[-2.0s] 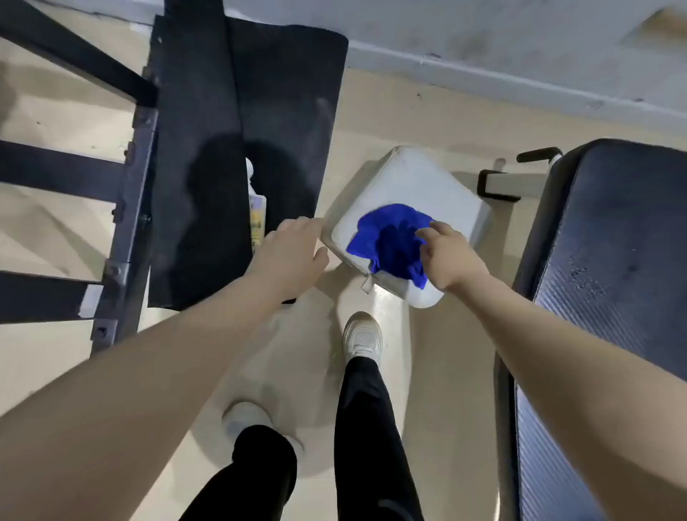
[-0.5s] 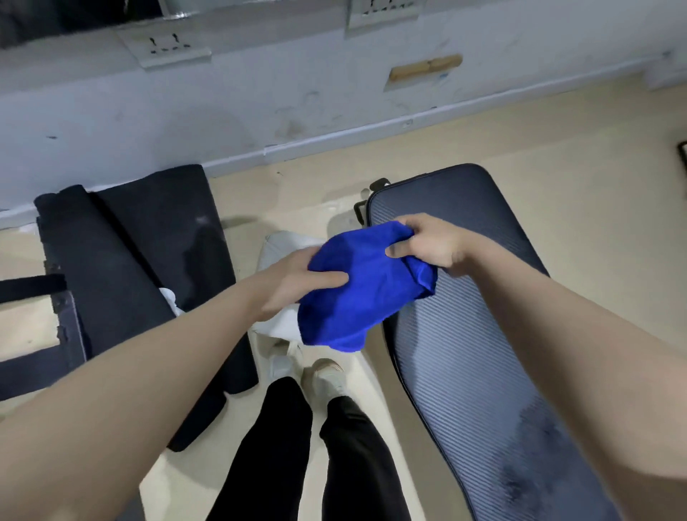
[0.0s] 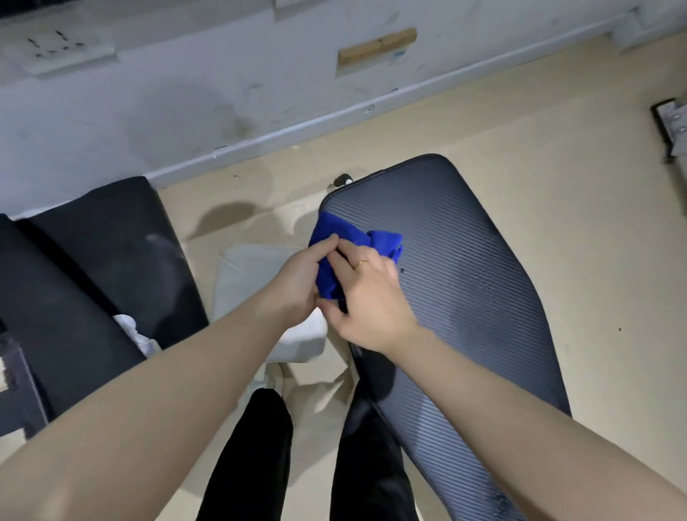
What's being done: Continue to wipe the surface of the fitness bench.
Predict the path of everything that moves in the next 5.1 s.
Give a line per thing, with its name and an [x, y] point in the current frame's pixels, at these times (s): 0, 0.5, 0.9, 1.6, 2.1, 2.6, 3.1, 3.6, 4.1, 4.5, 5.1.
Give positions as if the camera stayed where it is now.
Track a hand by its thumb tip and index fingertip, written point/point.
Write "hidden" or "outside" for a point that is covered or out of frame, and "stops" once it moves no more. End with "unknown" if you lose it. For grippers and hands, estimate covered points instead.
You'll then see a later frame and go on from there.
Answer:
blue towel: [352, 249] [461, 199] [409, 197] [423, 173] [379, 189] [343, 240] [387, 233] [416, 242] [452, 229] [456, 240] [416, 244]
left hand: [338, 234]/[360, 248] [406, 215]/[395, 182] [392, 217]/[368, 163] [383, 221]/[362, 167] [301, 216]/[316, 213] [301, 232]/[317, 227] [330, 249]/[331, 250] [388, 270]/[320, 254] [398, 268]/[316, 252] [398, 267]/[318, 251] [348, 267]/[347, 241]
right hand: [321, 297]/[328, 249] [463, 215]/[462, 178] [392, 213]/[386, 187] [411, 177]/[402, 155] [370, 193]/[363, 173] [337, 253]/[321, 236] [376, 250]/[369, 230] [412, 254]/[395, 236] [449, 245]/[431, 226] [456, 256]/[434, 240] [412, 258]/[392, 234]

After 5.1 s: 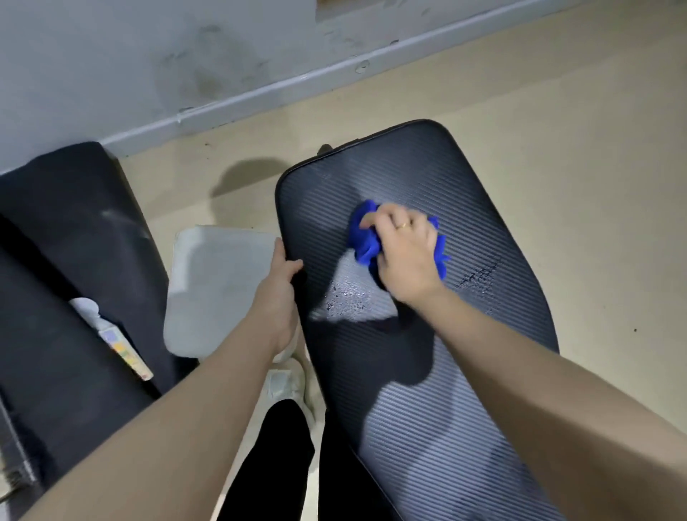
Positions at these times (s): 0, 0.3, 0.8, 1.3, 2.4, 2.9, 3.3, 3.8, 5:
blue towel: [394, 237] [342, 287] [338, 319] [345, 300] [423, 300] [448, 287] [477, 263] [498, 280] [517, 295]
left hand: [305, 264]/[308, 230] [274, 264]/[302, 255] [279, 296]/[302, 284] [298, 306]/[296, 277] [370, 322]/[285, 288] [378, 319]/[287, 286] [378, 318]/[286, 287] [425, 320]/[332, 299] [434, 323]/[338, 296]
right hand: [388, 254]/[364, 223] [332, 307]/[307, 276] [324, 338]/[303, 320] [336, 317]/[314, 291] [410, 316]/[397, 287] [437, 302]/[422, 273] [472, 278]/[447, 251] [491, 292]/[465, 273] [505, 309]/[492, 274]

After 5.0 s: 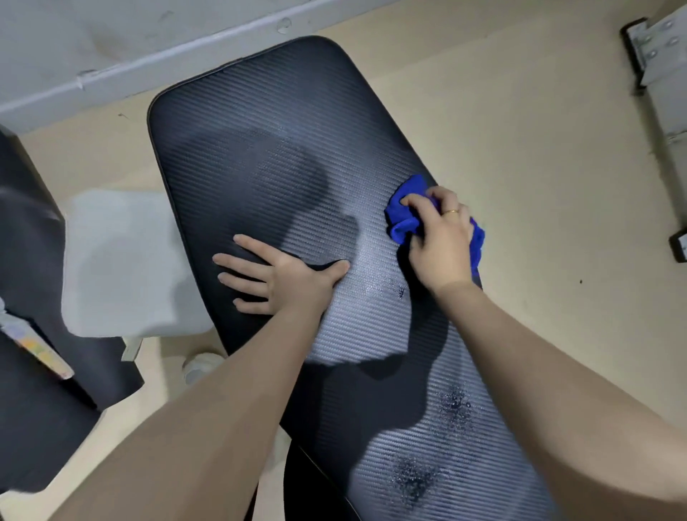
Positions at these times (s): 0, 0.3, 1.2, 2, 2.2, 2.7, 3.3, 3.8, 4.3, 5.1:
blue towel: [430, 220] [378, 250] [245, 323] [268, 386] [364, 305] [399, 310] [469, 266] [470, 263] [412, 297] [278, 359]
left hand: [348, 260]/[236, 237] [312, 252]/[239, 236] [189, 291]/[217, 306] [226, 316]/[230, 289] [245, 317]/[211, 288] [308, 330]/[233, 325] [350, 316]/[234, 321] [351, 318]/[236, 320] [350, 319]/[238, 322] [196, 336]/[232, 337]
right hand: [420, 237]/[404, 202] [381, 273]/[356, 236] [224, 345]/[209, 310] [269, 400]/[231, 360] [353, 316]/[348, 272] [391, 321]/[369, 277] [465, 275]/[451, 231] [465, 272]/[462, 223] [404, 305]/[393, 257] [258, 375]/[236, 339]

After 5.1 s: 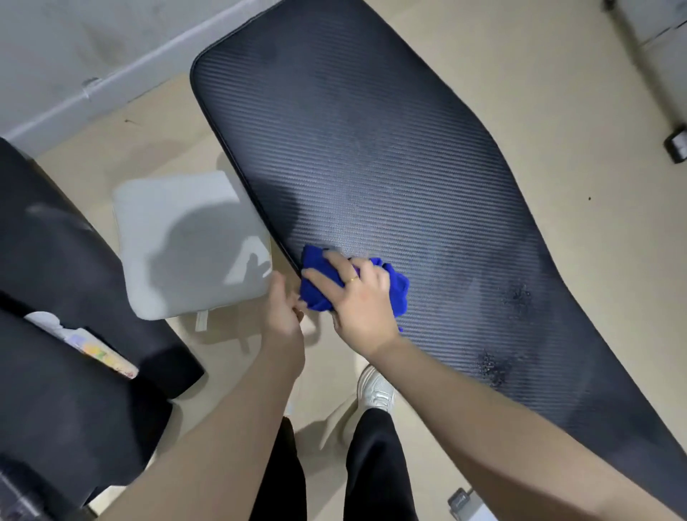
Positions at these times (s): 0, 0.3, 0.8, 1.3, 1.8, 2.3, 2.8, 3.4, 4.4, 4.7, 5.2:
blue towel: [350, 283] [391, 231] [420, 278] [449, 288] [500, 283] [520, 269] [530, 277] [513, 287] [478, 378] [491, 388] [474, 334]
left hand: [276, 271]/[306, 270] [283, 266]/[300, 260] [309, 300]/[313, 290] [359, 323]/[366, 322] [428, 315]/[378, 318] unknown
right hand: [335, 302]/[310, 271] [382, 244]/[361, 210] [417, 291]/[385, 260] [443, 303]/[416, 266] [496, 294]/[463, 266] [515, 281]/[486, 250] [529, 290]/[494, 264] [512, 304]/[473, 275] [470, 386]/[437, 354] [476, 401]/[448, 369] [464, 340]/[429, 322]

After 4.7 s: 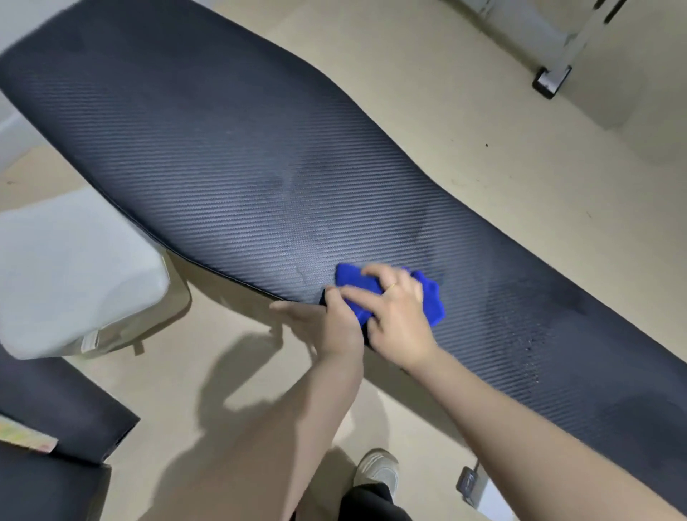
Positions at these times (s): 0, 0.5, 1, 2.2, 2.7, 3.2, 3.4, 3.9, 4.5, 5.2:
blue towel: [385, 294] [352, 246] [309, 250] [433, 291] [452, 245] [422, 300] [403, 251] [385, 308] [452, 356] [497, 296]
left hand: [325, 288]/[268, 302] [308, 281]/[275, 289] [272, 303]/[283, 286] unknown
right hand: [373, 311]/[340, 291] [345, 255]/[304, 247] [306, 260]/[261, 260] [424, 306]/[388, 289] [443, 253]/[413, 233] [415, 316]/[373, 310] [388, 260]/[357, 246] [385, 326]/[346, 326] [442, 377]/[412, 369] [482, 305]/[456, 283]

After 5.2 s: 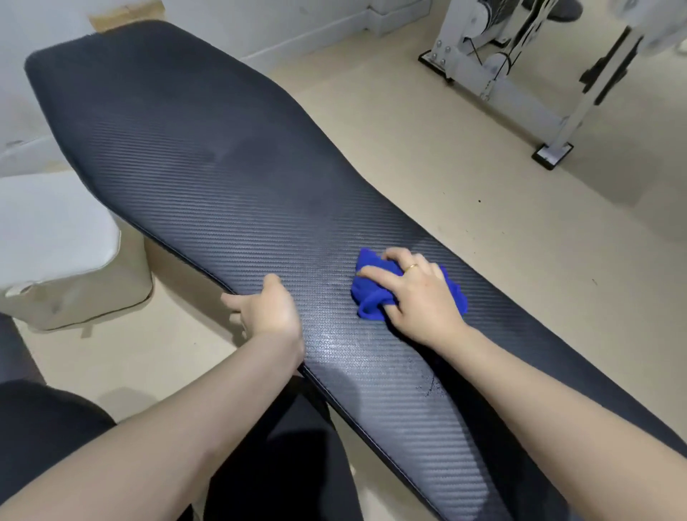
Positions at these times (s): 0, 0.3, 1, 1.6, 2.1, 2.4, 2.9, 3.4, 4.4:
blue towel: [405, 287] [413, 289] [371, 346] [444, 357] [457, 363] [439, 398] [468, 336] [475, 310] [468, 374]
left hand: [268, 279]/[223, 294] [265, 276]/[220, 295] [252, 278]/[229, 289] [310, 349]/[281, 345] [314, 345]/[280, 350] [317, 349]/[280, 352] [344, 344]/[275, 346] [362, 348]/[300, 324] [372, 432]/[365, 380]
right hand: [385, 293]/[363, 269] [389, 296]/[374, 269] [351, 355]/[322, 326] [421, 348]/[407, 314] [433, 351]/[426, 318] [417, 400]/[396, 360] [445, 342]/[424, 312] [455, 310]/[430, 283] [444, 371]/[435, 332]

